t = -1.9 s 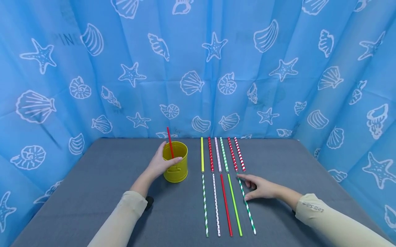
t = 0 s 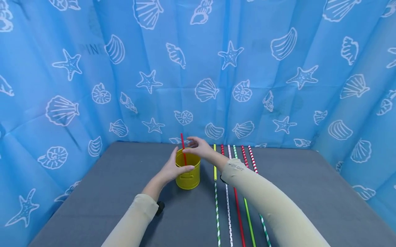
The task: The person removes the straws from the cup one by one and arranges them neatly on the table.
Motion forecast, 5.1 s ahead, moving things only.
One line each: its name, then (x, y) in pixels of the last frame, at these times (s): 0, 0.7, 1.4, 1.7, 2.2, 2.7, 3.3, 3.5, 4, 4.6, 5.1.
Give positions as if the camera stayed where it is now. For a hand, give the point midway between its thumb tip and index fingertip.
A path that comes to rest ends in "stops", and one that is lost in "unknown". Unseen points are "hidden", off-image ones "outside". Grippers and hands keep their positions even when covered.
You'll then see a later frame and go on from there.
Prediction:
solid red straw: (184, 151) (185, 150) (195, 144) (200, 140) (213, 135) (227, 137) (238, 146) (241, 149) (247, 157) (256, 173) (267, 186)
right hand: (188, 144) (186, 144) (201, 129) (209, 123) (225, 115) (236, 115) (245, 125) (247, 127) (252, 136) (257, 152) (266, 164)

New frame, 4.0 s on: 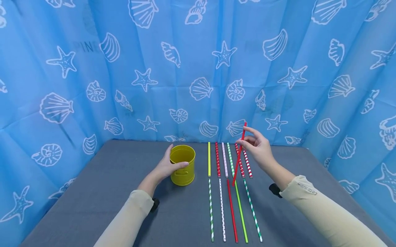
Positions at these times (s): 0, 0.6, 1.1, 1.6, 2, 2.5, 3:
solid red straw: (239, 154) (248, 168) (259, 181) (263, 194) (265, 206) (266, 214) (264, 211)
right hand: (244, 134) (249, 148) (258, 160) (259, 172) (259, 183) (255, 191) (258, 192)

